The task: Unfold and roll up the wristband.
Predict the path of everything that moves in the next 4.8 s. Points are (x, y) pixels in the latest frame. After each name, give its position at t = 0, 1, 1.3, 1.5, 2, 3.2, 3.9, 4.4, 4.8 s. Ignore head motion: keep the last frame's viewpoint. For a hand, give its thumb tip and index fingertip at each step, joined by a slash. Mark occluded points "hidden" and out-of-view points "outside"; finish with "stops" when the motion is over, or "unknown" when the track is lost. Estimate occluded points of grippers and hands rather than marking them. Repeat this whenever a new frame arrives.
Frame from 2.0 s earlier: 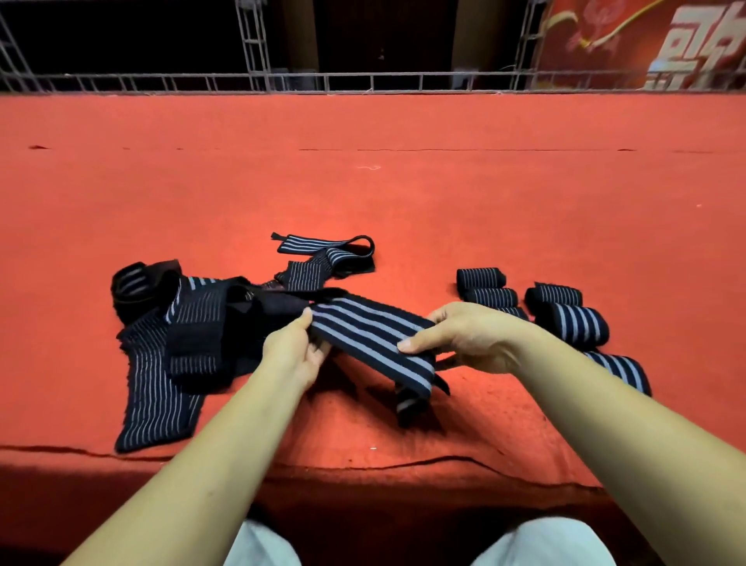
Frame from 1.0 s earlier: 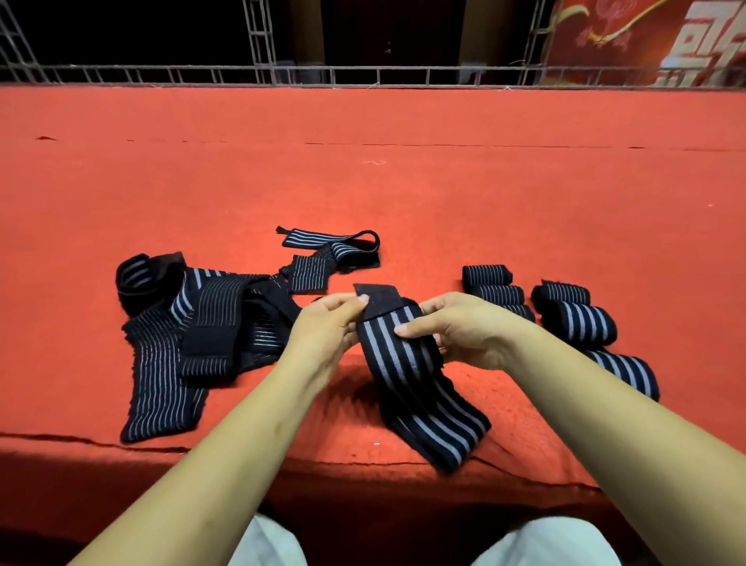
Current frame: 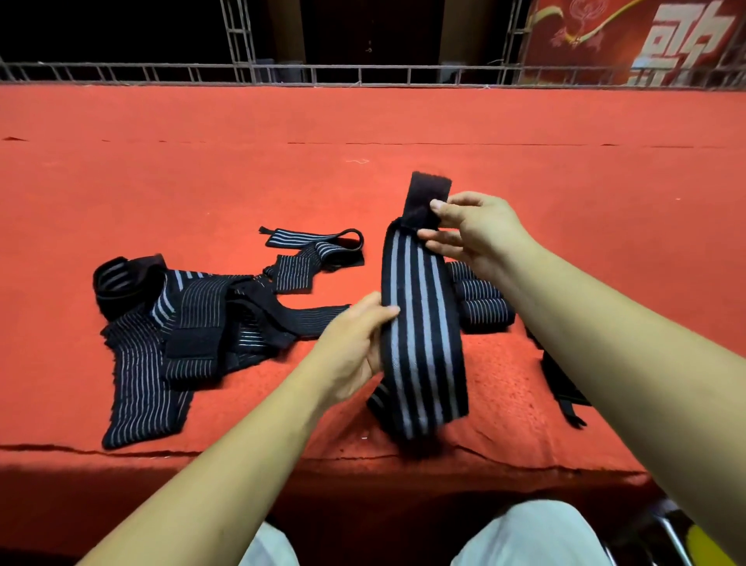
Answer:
black wrist wrap with wide grey stripes: (422, 338) (416, 355) (409, 343) (410, 349) (413, 397) (411, 385) stops
black pinstriped elastic wrap: (266, 309) (266, 309) (266, 309) (266, 309) (266, 309) (270, 307) (366, 347) (367, 315) (321, 334)
left hand: (400, 314)/(415, 302) (400, 341)/(402, 351) (421, 380)/(411, 387) (412, 416)/(390, 418) (402, 478)/(406, 495) (262, 317)/(254, 298) (314, 311)/(305, 299) (333, 312)/(330, 323) (318, 289)/(318, 300)
right hand: (430, 207)/(443, 203) (403, 276)/(404, 270) (397, 336)/(398, 315) (402, 365)/(404, 335) (398, 370)/(405, 336) (325, 308)/(329, 306) (432, 250)/(432, 242) (431, 215)/(435, 207) (334, 325)/(340, 334)

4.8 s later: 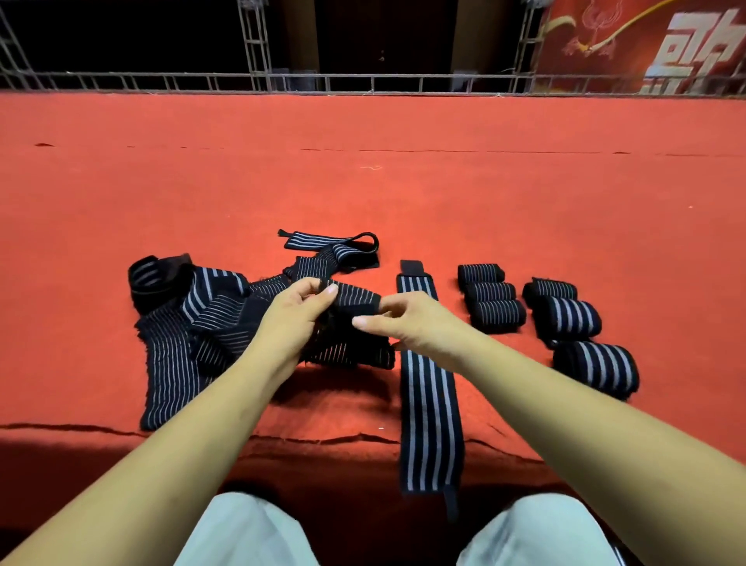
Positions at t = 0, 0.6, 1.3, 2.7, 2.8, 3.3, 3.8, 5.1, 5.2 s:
black pinstriped elastic wrap: (347, 324) (363, 313) (376, 332) (367, 333) (381, 333) (376, 350) (373, 314) (365, 356) (365, 356)
black pinstriped elastic wrap: (231, 327) (231, 327) (231, 327) (231, 327) (231, 327) (231, 327) (231, 327) (231, 327) (255, 341)
left hand: (342, 285)/(341, 296) (320, 318)/(324, 326) (369, 315)/(376, 279) (391, 292)/(395, 259) (395, 293)/(400, 268) (379, 292)/(381, 276) (363, 356)/(370, 352) (328, 362)/(315, 355) (298, 352)/(287, 330)
right hand: (356, 319)/(362, 327) (397, 290)/(399, 290) (383, 287)/(390, 304) (400, 268)/(379, 223) (398, 271)/(385, 227) (392, 268)/(403, 267) (404, 212)/(418, 211) (393, 326)/(402, 313) (395, 331)/(404, 313)

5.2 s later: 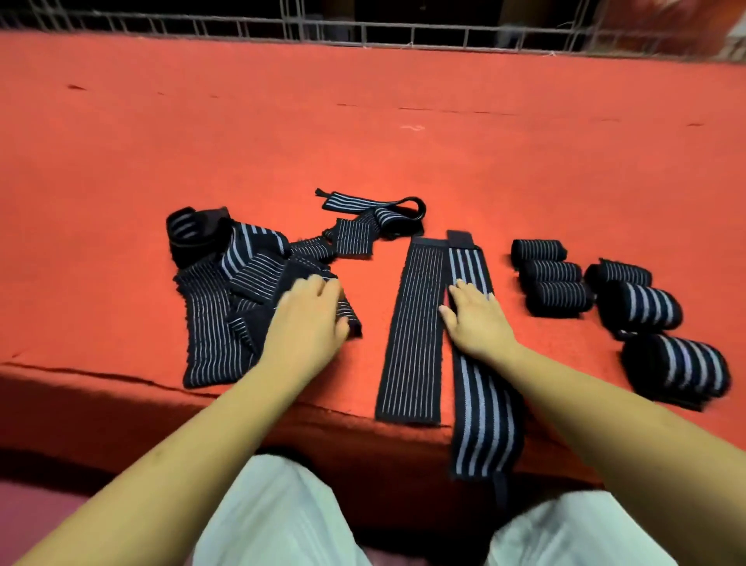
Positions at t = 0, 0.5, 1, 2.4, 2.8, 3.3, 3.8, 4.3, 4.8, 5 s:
black pinstriped elastic wrap: (303, 306) (318, 321) (368, 277) (456, 307) (479, 300) (525, 324) (512, 281) (460, 316) (455, 315) (456, 329)
black pinstriped elastic wrap: (270, 278) (270, 278) hidden (344, 309) (337, 309) (342, 304) (344, 288) stops
left hand: (345, 321)/(334, 297) (329, 295)/(326, 290) (353, 309)/(352, 300) (363, 320)/(355, 336) (430, 289)/(425, 287) (311, 294)/(301, 286) (466, 309)/(466, 319) (416, 260)/(426, 269) (412, 271)/(417, 276) (408, 270)/(413, 269)
right hand: (443, 307)/(452, 287) (406, 300)/(418, 273) (414, 250)/(417, 246) (451, 279)/(472, 280) (454, 287)/(471, 282) (490, 262)/(516, 266) (493, 181)/(501, 183) (453, 310)/(472, 300) (457, 305)/(474, 305) (459, 346)/(488, 344)

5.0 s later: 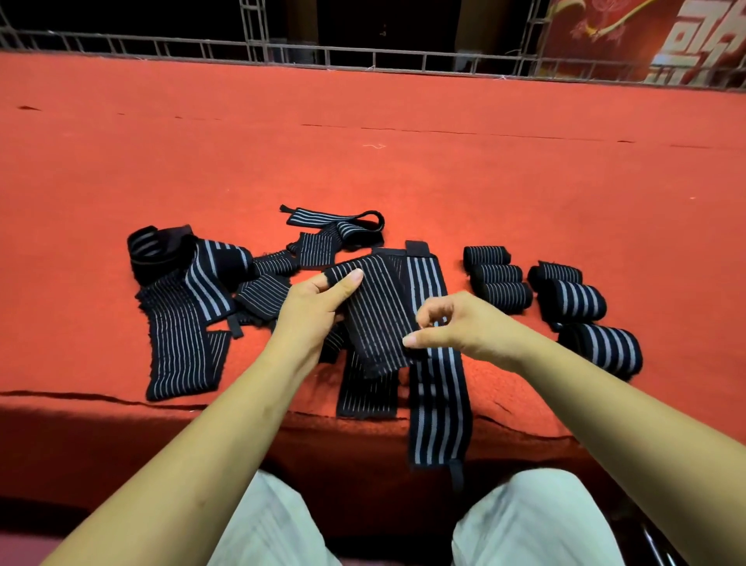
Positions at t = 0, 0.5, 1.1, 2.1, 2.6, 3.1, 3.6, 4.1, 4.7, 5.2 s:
black pinstriped elastic wrap: (368, 394) (368, 394) (368, 394) hidden hidden hidden hidden (368, 349) (378, 364) (384, 359)
black pinstriped elastic wrap: (375, 315) (420, 311) (412, 299) (382, 312) (380, 333) (379, 336) (376, 324) (372, 341) (385, 340) (389, 339)
left hand: (359, 275)/(364, 275) (370, 269)/(358, 305) (409, 296)/(408, 289) (372, 373)/(342, 350) (368, 365)/(369, 320) (368, 362)/(368, 318) (364, 358)/(364, 327) (346, 286)/(363, 297) (364, 309)/(375, 310) (367, 308)/(382, 319)
right hand: (405, 341)/(429, 337) (423, 284)/(413, 269) (434, 259)/(452, 259) (432, 235)/(416, 224) (401, 248)/(401, 244) (395, 258)/(395, 258) (397, 242)/(398, 236) (406, 309)/(401, 300) (416, 309)/(411, 305) (417, 309)/(429, 313)

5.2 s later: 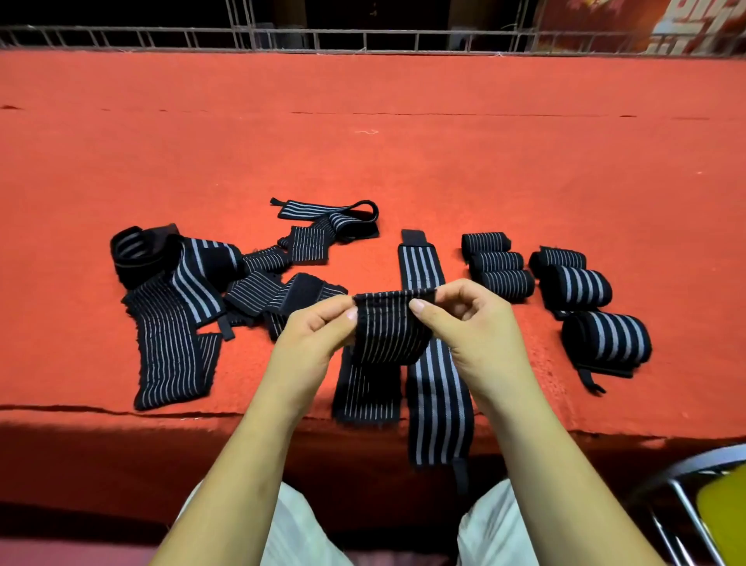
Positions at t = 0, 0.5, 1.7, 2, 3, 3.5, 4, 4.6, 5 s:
black pinstriped elastic wrap: (375, 368) (383, 352) (398, 336) (400, 329) (399, 313) (396, 313) (396, 310) (394, 304) (397, 304)
black pinstriped elastic wrap: (385, 338) (389, 337) (401, 325) (402, 318) (399, 305) (396, 305) stops
left hand: (360, 307)/(377, 318) (379, 300)/(392, 306) (390, 314)/(401, 297) (399, 289)/(406, 297) (388, 281)/(395, 288) (385, 272)/(388, 280) (392, 289)/(382, 281) (387, 277)/(382, 270) (398, 308)/(387, 271)
right hand: (413, 306)/(426, 310) (410, 306)/(402, 302) (419, 309)/(424, 276) (418, 309)/(419, 285) (415, 313)/(417, 278) (409, 317)/(417, 268) (413, 306)/(416, 274) (417, 309)/(419, 263) (421, 292)/(409, 273)

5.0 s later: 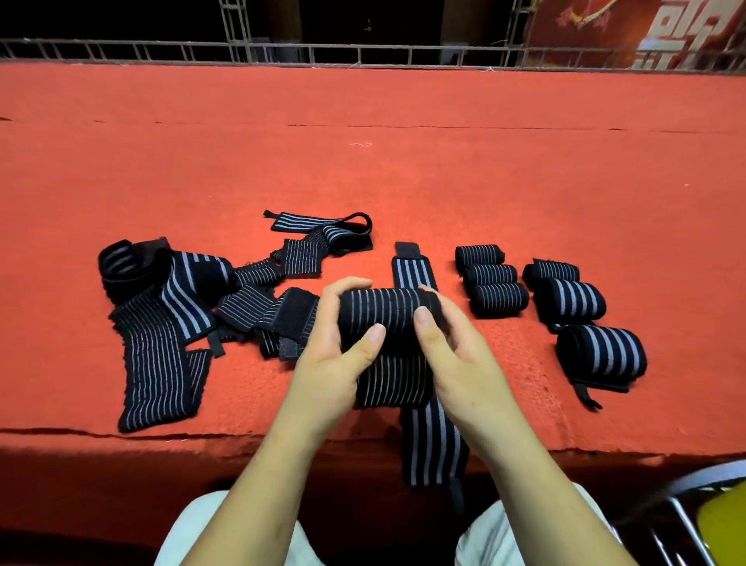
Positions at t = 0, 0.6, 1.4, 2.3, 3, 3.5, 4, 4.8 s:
black pinstriped elastic wrap: (389, 321) (396, 333) (493, 330) (517, 323) stops
black pinstriped elastic wrap: (389, 316) (396, 331) (493, 330) (517, 323) stops
black pinstriped elastic wrap: (291, 317) (291, 317) (291, 317) (291, 317) (294, 346) (339, 334) (343, 325) (344, 333)
left hand: (389, 327)/(378, 288) (390, 335)/(393, 312) (479, 343)/(484, 311) (360, 284)/(364, 277) (301, 340)/(291, 320) (325, 310)/(311, 319) (317, 294)/(315, 291) (326, 302)/(331, 304)
right hand: (414, 310)/(401, 290) (407, 320)/(400, 308) (504, 333)/(519, 319) (454, 310)/(451, 293) (321, 333)/(335, 327) (375, 303)/(379, 300) (373, 296)/(374, 297) (391, 305)/(387, 290)

